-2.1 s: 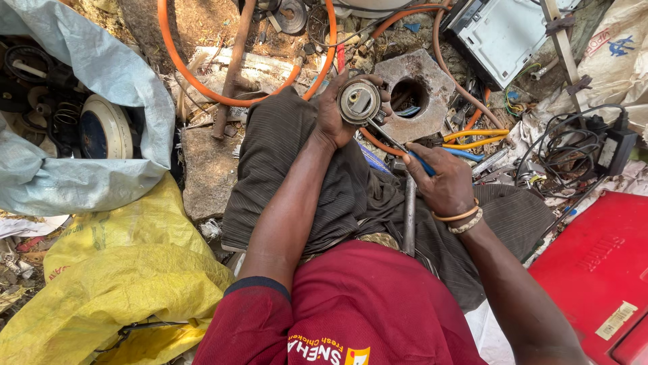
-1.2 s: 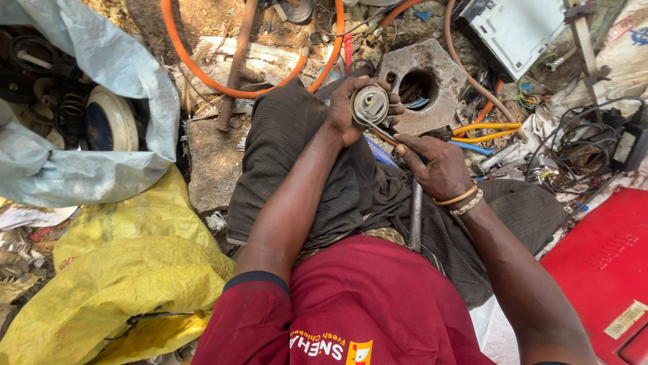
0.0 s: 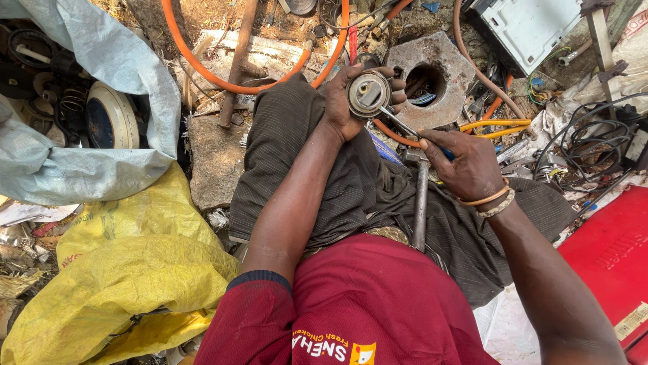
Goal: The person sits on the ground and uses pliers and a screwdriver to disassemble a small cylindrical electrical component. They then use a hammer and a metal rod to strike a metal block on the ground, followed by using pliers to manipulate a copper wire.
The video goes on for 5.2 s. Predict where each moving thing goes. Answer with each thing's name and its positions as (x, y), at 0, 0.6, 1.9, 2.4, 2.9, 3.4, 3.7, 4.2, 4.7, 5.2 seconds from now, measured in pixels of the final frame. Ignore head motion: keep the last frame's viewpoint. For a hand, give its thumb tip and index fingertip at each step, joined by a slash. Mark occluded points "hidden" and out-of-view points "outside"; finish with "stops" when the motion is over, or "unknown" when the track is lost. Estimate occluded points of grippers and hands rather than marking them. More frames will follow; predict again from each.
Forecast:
round metal component: (369, 93) (369, 90) (382, 108) (381, 103) (379, 86) (376, 94) (369, 95) (355, 92) (351, 89) (357, 106)
small blue-handled screwdriver: (420, 138) (392, 136) (410, 109) (463, 124) (345, 113) (451, 166) (445, 149) (562, 123) (535, 129) (535, 129)
left hand: (356, 66)/(392, 71) (353, 68)/(378, 70) (378, 80)/(398, 84) (373, 74)/(401, 85) (356, 73)/(387, 77) (356, 63)/(403, 61) (351, 70)/(392, 66) (340, 67)/(365, 68) (340, 63)/(364, 65) (349, 80)/(370, 83)
right hand: (421, 145)/(421, 133) (392, 140)/(392, 128) (379, 131)/(402, 90) (455, 112)/(457, 109) (315, 138)/(316, 105) (440, 178)/(445, 156) (441, 160)/(449, 144) (555, 129)/(564, 122) (472, 165)/(472, 154) (458, 119)/(455, 115)

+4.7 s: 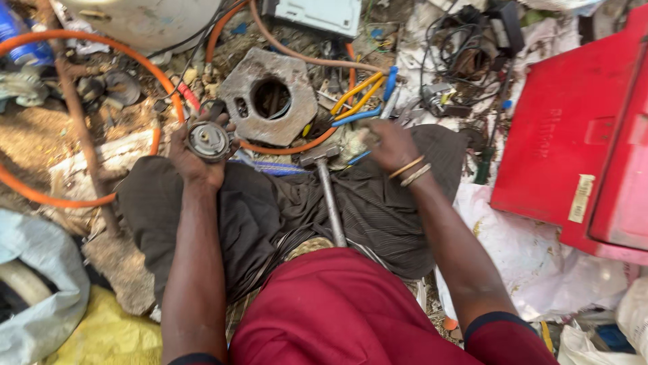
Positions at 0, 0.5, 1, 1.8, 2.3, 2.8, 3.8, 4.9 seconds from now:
round metal component: (209, 140) (223, 150) (232, 150) (236, 147) (231, 144) (228, 140) (225, 144) (237, 150)
long red-handled screwdriver: hidden hidden hidden hidden (498, 54) (346, 139) (319, 195) (300, 177)
left hand: (180, 127)/(208, 113) (197, 136)/(224, 124) (208, 135)/(231, 121) (213, 135)/(235, 121) (207, 132)/(230, 117) (196, 133)/(222, 112) (191, 135)/(228, 116) (211, 139)/(235, 125)
right hand: (360, 139)/(358, 127) (332, 103)/(329, 100) (341, 83)/(344, 90) (348, 90)/(348, 88) (544, 12)/(532, 22) (338, 162)/(335, 132) (340, 216)/(334, 190) (327, 182)/(324, 166)

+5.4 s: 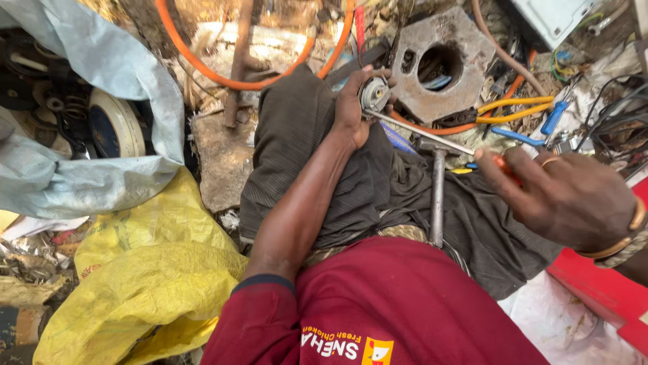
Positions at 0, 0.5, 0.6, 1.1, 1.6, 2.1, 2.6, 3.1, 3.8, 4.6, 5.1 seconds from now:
round metal component: (375, 94) (375, 91) (374, 91) (376, 92) (378, 93) (379, 94) (380, 92) (382, 94) (384, 92) (389, 103) (389, 103)
long red-handled screwdriver: (468, 151) (501, 102) (492, 104) (469, 97) (449, 101) (461, 104) (470, 100) (521, 124) (433, 133) (504, 120) (497, 106)
left hand: (364, 71)/(387, 73) (353, 67)/(388, 66) (354, 68)/(389, 67) (354, 68)/(391, 67) (355, 70)/(392, 69) (357, 69)/(394, 68) (359, 69)/(395, 69) (360, 70)/(397, 67) (368, 69)/(406, 64) (365, 69)/(410, 69) (369, 71)/(412, 69)
right hand: (503, 184)/(486, 151) (458, 98)/(482, 71) (436, 102)/(452, 90) (414, 102)/(429, 86) (409, 107)/(418, 89) (399, 113)/(413, 96) (408, 120)/(420, 90) (483, 113)/(470, 99) (416, 135)/(430, 86) (497, 127)/(576, 110) (490, 109)/(571, 89)

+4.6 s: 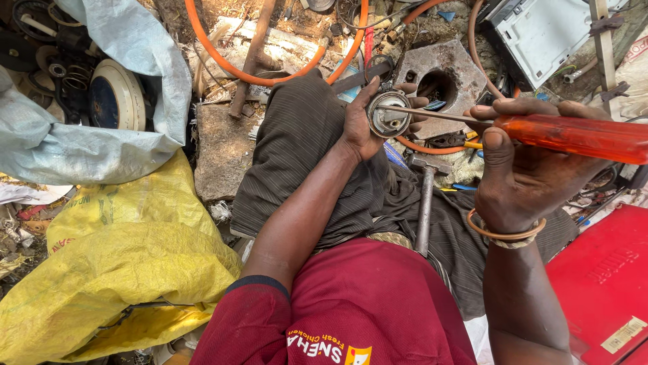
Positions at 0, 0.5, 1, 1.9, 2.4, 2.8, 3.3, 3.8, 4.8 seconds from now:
round metal component: (390, 114) (389, 114) (384, 119) (381, 146) (382, 145) (382, 143) (382, 143) (383, 142) (386, 147)
long red-handled screwdriver: (501, 126) (498, 110) (491, 119) (473, 125) (459, 111) (454, 108) (454, 108) (450, 111) (393, 147)
left hand: (372, 79)/(412, 85) (375, 82)/(413, 86) (368, 90)/(399, 83) (370, 116)/(400, 122) (371, 113)/(403, 119) (370, 113)/(401, 119) (370, 113)/(402, 117) (372, 111)/(402, 117) (369, 105)/(397, 112)
right hand: (494, 132)/(564, 119) (491, 113)/(563, 98) (519, 143)/(576, 119) (507, 126)/(490, 108) (416, 122)/(429, 115) (403, 123)/(412, 108) (402, 122)/(409, 106) (397, 132)/(411, 107) (389, 162)/(390, 131)

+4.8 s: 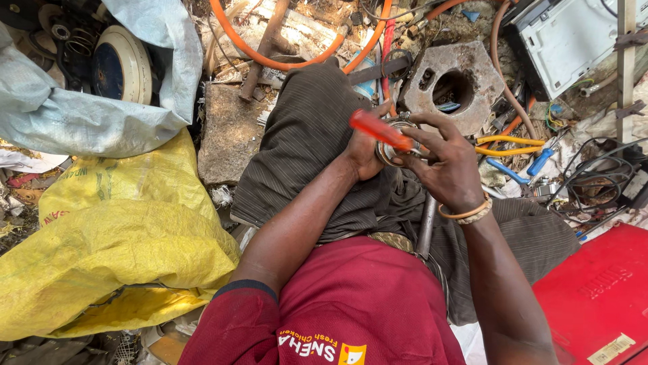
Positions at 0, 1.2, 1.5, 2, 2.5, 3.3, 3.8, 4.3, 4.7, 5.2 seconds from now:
round metal component: (397, 145) (396, 129) (396, 129) stops
long red-handled screwdriver: (407, 145) (513, 143) (502, 142) (486, 163) (484, 160) (473, 137) (475, 133) (478, 132) (482, 125) (488, 126)
right hand: (401, 160)/(406, 129) (505, 146)/(549, 131) (494, 148)/(540, 132) (471, 162)/(522, 145) (552, 217)/(546, 208) (444, 137)/(461, 129) (433, 138)/(443, 127) (422, 143)/(437, 124) (425, 136)/(439, 111) (429, 139)/(447, 117)

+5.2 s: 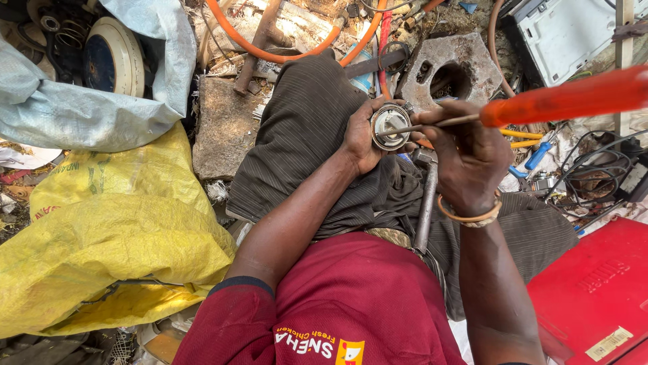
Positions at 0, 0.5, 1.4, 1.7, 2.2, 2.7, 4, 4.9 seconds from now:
round metal component: (391, 127) (390, 127) (416, 144) (390, 132) (401, 129) (395, 127) (464, 129) (469, 139)
long red-handled screwdriver: (486, 116) (575, 153) (514, 162) stops
left hand: (378, 97)/(406, 103) (377, 97)/(405, 102) (421, 131)/(432, 115) (379, 100)/(409, 105) (392, 100)/(417, 104) (376, 95)/(413, 101) (391, 118)/(404, 115) (429, 144)/(425, 137)
right hand: (427, 130)/(445, 107) (543, 147)/(548, 145) (435, 144)/(419, 140) (431, 145)/(424, 143) (543, 110)/(525, 96) (446, 114)/(453, 94) (447, 137)/(489, 114) (505, 142)/(479, 126)

